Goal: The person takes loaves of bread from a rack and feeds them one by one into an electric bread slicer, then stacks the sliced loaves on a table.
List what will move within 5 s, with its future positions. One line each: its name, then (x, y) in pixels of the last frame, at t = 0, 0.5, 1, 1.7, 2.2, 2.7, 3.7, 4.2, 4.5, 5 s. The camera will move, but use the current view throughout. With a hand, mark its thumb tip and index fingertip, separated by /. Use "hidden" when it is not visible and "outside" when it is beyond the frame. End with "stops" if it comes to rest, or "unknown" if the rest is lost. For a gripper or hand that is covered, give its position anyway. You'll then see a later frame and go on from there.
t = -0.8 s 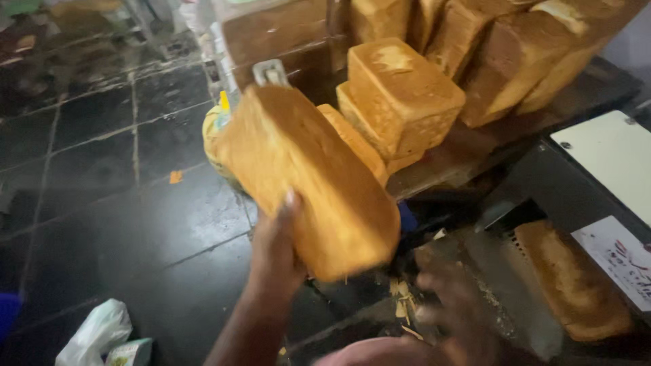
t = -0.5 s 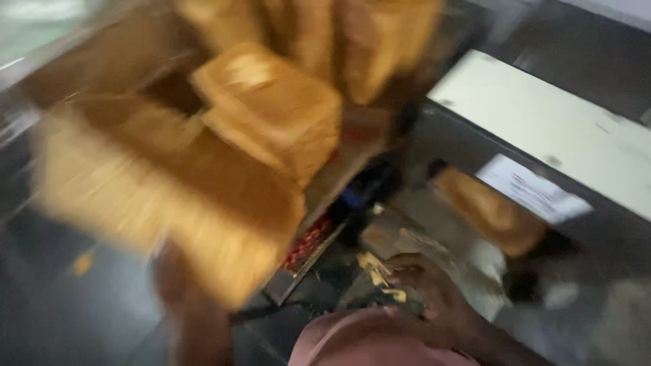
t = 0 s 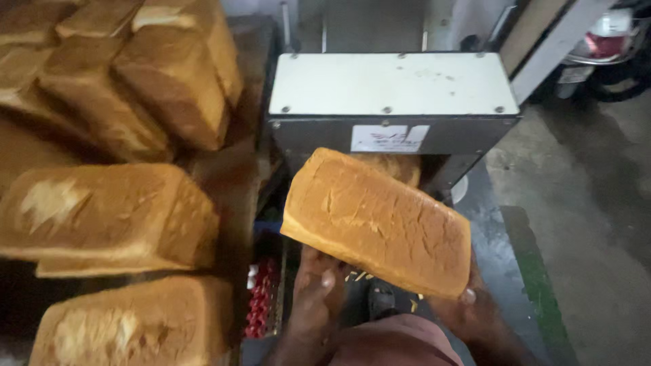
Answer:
golden-brown bread loaf: (376, 222) (440, 84) (391, 27) (387, 28) (386, 32) (384, 46) stops
golden-brown bread loaf: (389, 168) (389, 168) (389, 168) (389, 168) (389, 168) (389, 168) (377, 176) stops
left hand: (328, 272)/(329, 222) (340, 76)/(349, 73) (360, 20)/(349, 25) (359, 16)/(345, 22) (361, 24)/(358, 6) (337, 130)/(331, 133) (352, 162)/(345, 152) (355, 166)/(344, 154) (355, 166)/(348, 160) (360, 161)/(351, 149)
right hand: (461, 289)/(445, 237) (536, 83)/(546, 47) (417, 21)/(418, 28) (418, 29)/(433, 4) (415, 35)/(422, 15) (428, 117)/(425, 96) (393, 171)/(398, 162) (393, 179)/(395, 168) (392, 180)/(394, 172) (393, 182)/(397, 177)

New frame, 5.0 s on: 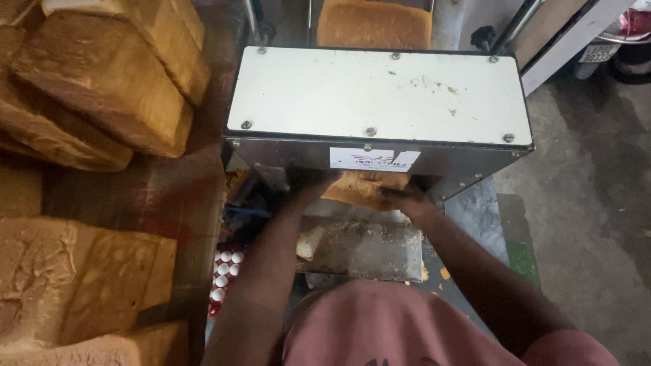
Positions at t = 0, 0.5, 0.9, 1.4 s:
left hand: (343, 172)/(333, 156) (343, 172)/(335, 159) (341, 174)/(335, 165) (342, 178)/(337, 174)

